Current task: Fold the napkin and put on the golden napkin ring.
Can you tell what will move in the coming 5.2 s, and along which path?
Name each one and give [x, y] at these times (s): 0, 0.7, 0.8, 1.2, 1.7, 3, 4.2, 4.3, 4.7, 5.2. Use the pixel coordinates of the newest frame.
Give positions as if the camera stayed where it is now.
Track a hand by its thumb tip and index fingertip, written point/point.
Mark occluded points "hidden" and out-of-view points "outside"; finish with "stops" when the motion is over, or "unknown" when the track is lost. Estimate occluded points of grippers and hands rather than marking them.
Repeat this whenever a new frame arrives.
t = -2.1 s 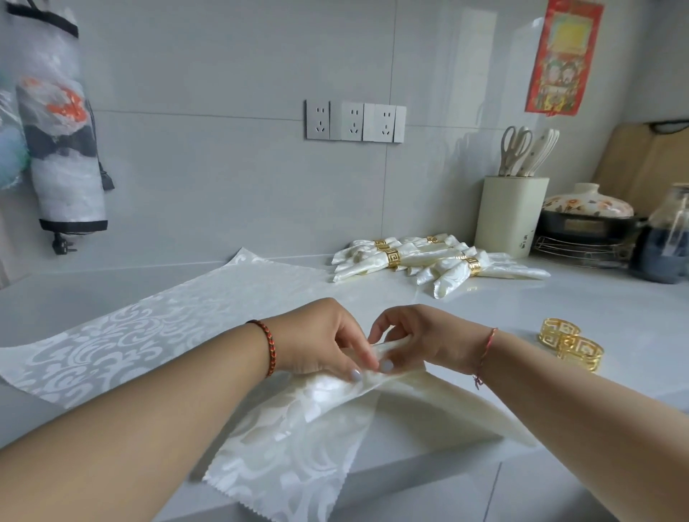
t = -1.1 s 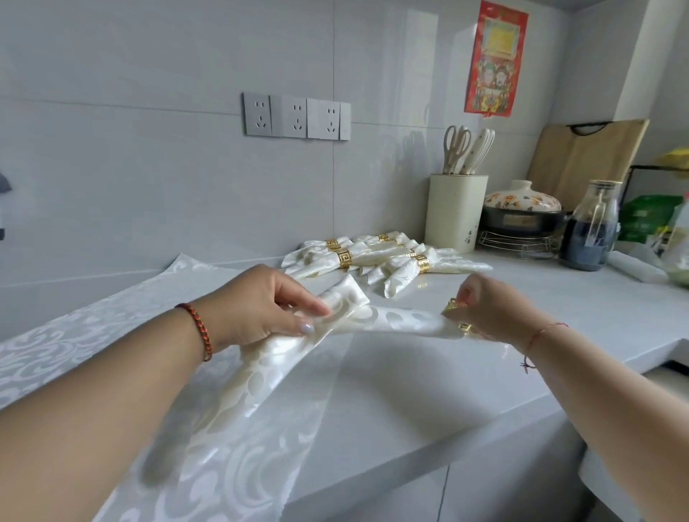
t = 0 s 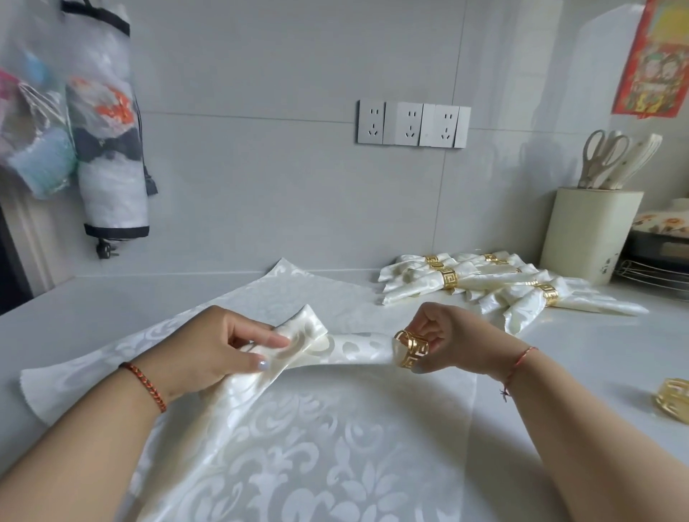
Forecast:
white patterned napkin: [282, 350] [298, 380] [300, 382] [303, 394] [304, 409] [311, 389] [310, 401] [309, 397] [308, 394] [312, 379]
golden napkin ring: [410, 348] [363, 379] [359, 373] [356, 363] [349, 383] [326, 373] [322, 384] [324, 381] [325, 381] [328, 371]
left hand: [270, 371]/[287, 343] [296, 384]/[326, 355] [294, 388]/[330, 360] [295, 399]/[343, 370] [296, 411]/[338, 387] [335, 370]/[331, 373] [322, 393]/[320, 361] [310, 392]/[305, 365] [295, 397]/[293, 376] [293, 344]/[289, 362]
right hand: [413, 372]/[412, 339] [360, 400]/[363, 362] [355, 393]/[365, 359] [354, 382]/[364, 353] [352, 400]/[348, 360] [349, 344]/[363, 361] [342, 379]/[341, 351] [343, 373]/[345, 350] [353, 352]/[361, 354] [360, 344]/[367, 351]

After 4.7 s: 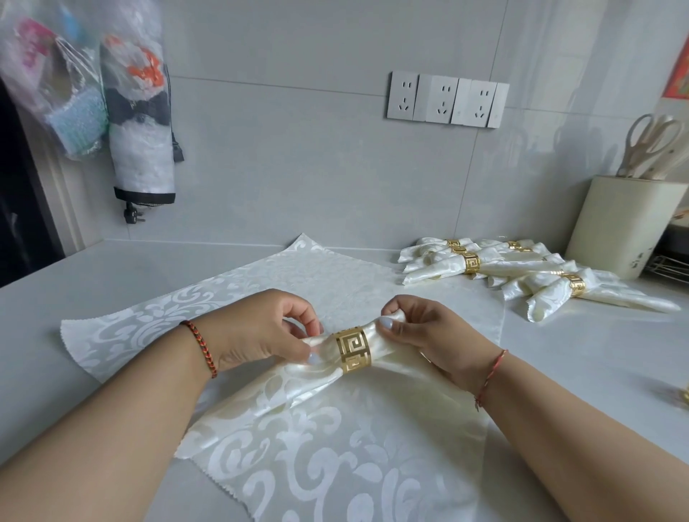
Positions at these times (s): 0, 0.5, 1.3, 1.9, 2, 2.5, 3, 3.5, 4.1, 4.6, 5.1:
white patterned napkin: [334, 361] [338, 347] [402, 308] [477, 267] [477, 265] [475, 272] [490, 273] stops
golden napkin ring: [353, 349] [355, 340] [407, 302] [483, 265] [483, 264] [484, 271] stops
white patterned napkin: [328, 407] [328, 407] [328, 407] [328, 407] [328, 407] [328, 407] [328, 407] [318, 376] outside hidden [302, 372]
left hand: [321, 363]/[319, 343] [320, 312]/[316, 330] [365, 311]/[340, 292] [448, 268]/[435, 267] [448, 265]/[440, 261] [444, 266]/[442, 269] [379, 300]/[375, 310] [316, 406]/[325, 359] outside/[357, 504] outside [271, 299]/[261, 311]
right hand: [379, 324]/[386, 327] [387, 316]/[392, 324] [440, 292]/[453, 286] [515, 254]/[508, 249] [517, 250]/[507, 247] [520, 258]/[514, 252] [411, 286]/[412, 287] [368, 409]/[351, 356] outside/[395, 499] outside [347, 285]/[356, 299]

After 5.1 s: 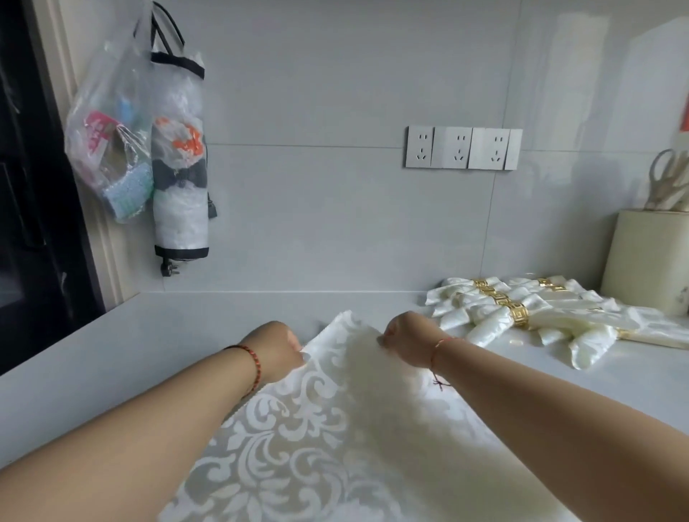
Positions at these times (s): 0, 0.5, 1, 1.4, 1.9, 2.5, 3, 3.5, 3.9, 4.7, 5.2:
white patterned napkin: [350, 441] [344, 446] [351, 448] [357, 452] [355, 458] [357, 459] [359, 461] [355, 464] [355, 467] [358, 470] [347, 443]
left hand: [305, 353]/[295, 365] [303, 345]/[290, 350] [323, 339]/[308, 347] [313, 341]/[321, 337] [335, 349]/[324, 338] [330, 351]/[328, 345] [333, 353]/[317, 358] [333, 369]/[333, 356] [325, 368]/[323, 357] [322, 389]/[318, 375] [304, 381]/[312, 383]
right hand: [379, 336]/[389, 349] [370, 331]/[382, 337] [363, 335]/[372, 335] [377, 338]/[364, 332] [354, 343]/[359, 336] [356, 347]/[361, 342] [361, 356]/[366, 355] [358, 360]/[368, 353] [372, 357]/[368, 351] [376, 384]/[376, 369] [393, 366]/[376, 373]

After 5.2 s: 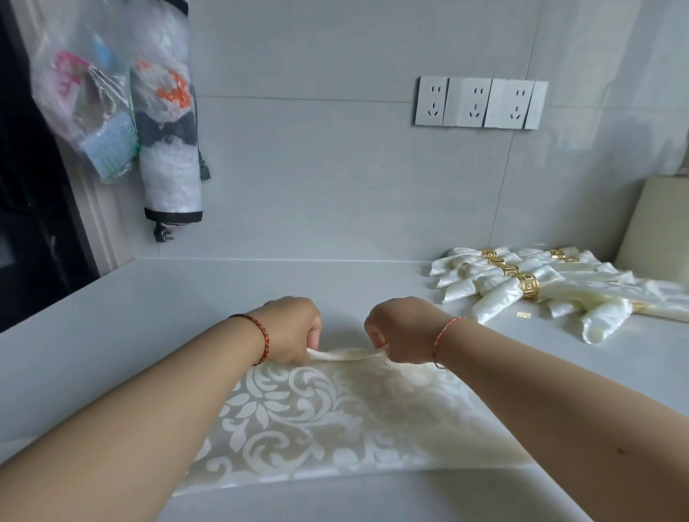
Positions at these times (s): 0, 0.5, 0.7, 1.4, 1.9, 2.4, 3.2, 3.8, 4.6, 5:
white patterned napkin: [347, 409] [349, 412] [349, 411] [352, 421] [352, 418] [353, 440] [349, 432] [350, 431] [347, 455] [351, 452]
left hand: [300, 352]/[308, 354] [317, 370]/[314, 358] [313, 372]/[319, 351] [306, 374]/[279, 385] [312, 395]/[309, 376] [306, 405]/[274, 431] [297, 422]/[299, 410] [311, 432]/[304, 418] [305, 504]/[335, 424] outside/[347, 429]
right hand: [395, 338]/[376, 344] [383, 369]/[380, 352] [383, 372]/[388, 356] [396, 373]/[405, 377] [394, 388]/[399, 375] [408, 410]/[414, 411] [411, 404]/[409, 403] [397, 428]/[395, 399] [423, 483]/[366, 423] [362, 427]/[380, 432]

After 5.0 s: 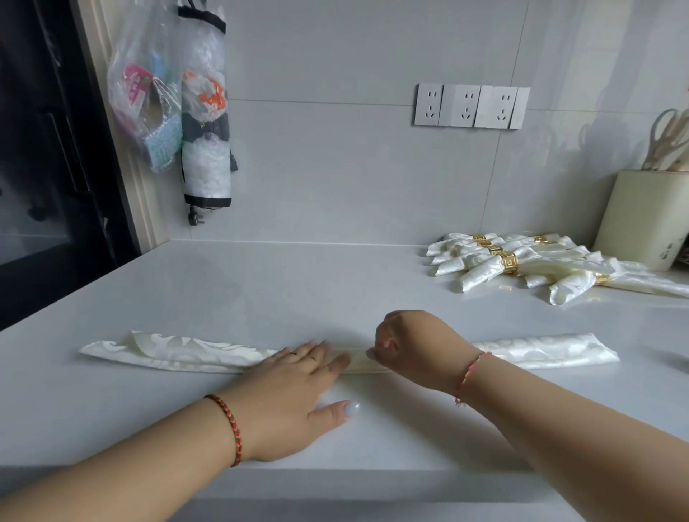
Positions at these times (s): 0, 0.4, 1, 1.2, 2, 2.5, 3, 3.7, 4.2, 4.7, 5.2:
white patterned napkin: [357, 360] [400, 372] [378, 372] [370, 372] [345, 376] [396, 362] [427, 358] [451, 379] [458, 383] stops
left hand: [355, 402]/[355, 347] [415, 409]/[400, 360] [308, 350]/[320, 373] [295, 372]/[296, 364] [267, 364]/[285, 383] [358, 333]/[351, 336] [395, 330]/[371, 359] [411, 349]/[409, 347] [420, 388]/[429, 348] [420, 403]/[429, 359] [424, 400]/[434, 352]
right hand: [365, 344]/[379, 351] [415, 364]/[407, 367] [358, 375]/[320, 362] [356, 377]/[320, 365] [345, 386]/[309, 363] [358, 323]/[370, 355] [409, 351]/[408, 352] [424, 359]/[448, 373] [448, 375]/[457, 370] [447, 364]/[465, 373] [450, 368]/[469, 366]

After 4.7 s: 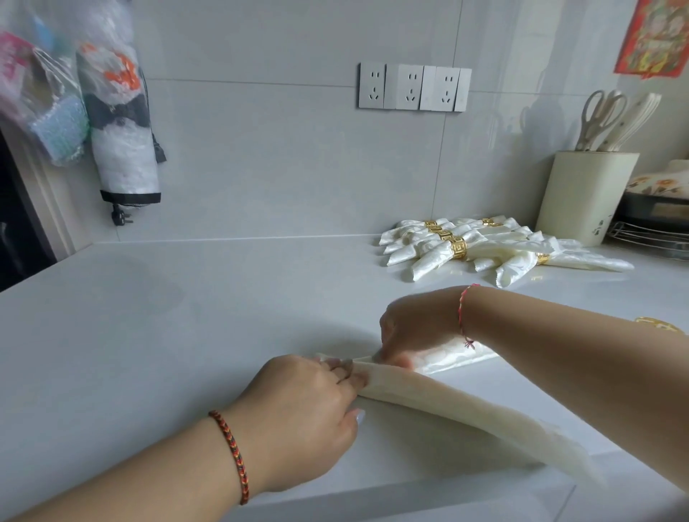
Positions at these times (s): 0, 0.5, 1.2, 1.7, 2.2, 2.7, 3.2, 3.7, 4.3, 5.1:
white patterned napkin: [404, 377] [409, 377] [415, 373] [415, 386] [378, 382] [378, 383] [390, 363] [424, 367] [425, 350] [320, 333]
golden napkin ring: [659, 326] [659, 326] [659, 326] [659, 326] [659, 326] [659, 326] [659, 326] [659, 326] [637, 332] [500, 372]
left hand: [358, 414]/[375, 357] [368, 405]/[380, 349] [367, 399]/[379, 350] [348, 366]/[362, 369] [380, 360]/[331, 363] [376, 382]/[376, 359] [380, 359]/[388, 334] [426, 372]/[457, 358] [411, 357]/[454, 343] [303, 349]/[339, 316]
right hand: [396, 359]/[415, 367] [399, 364]/[418, 360] [461, 326]/[444, 352] [427, 360]/[428, 355] [388, 355]/[398, 358] [385, 363]/[400, 353] [411, 360]/[394, 326] [448, 348]/[451, 330] [620, 330]/[603, 314] [491, 392]/[494, 354]

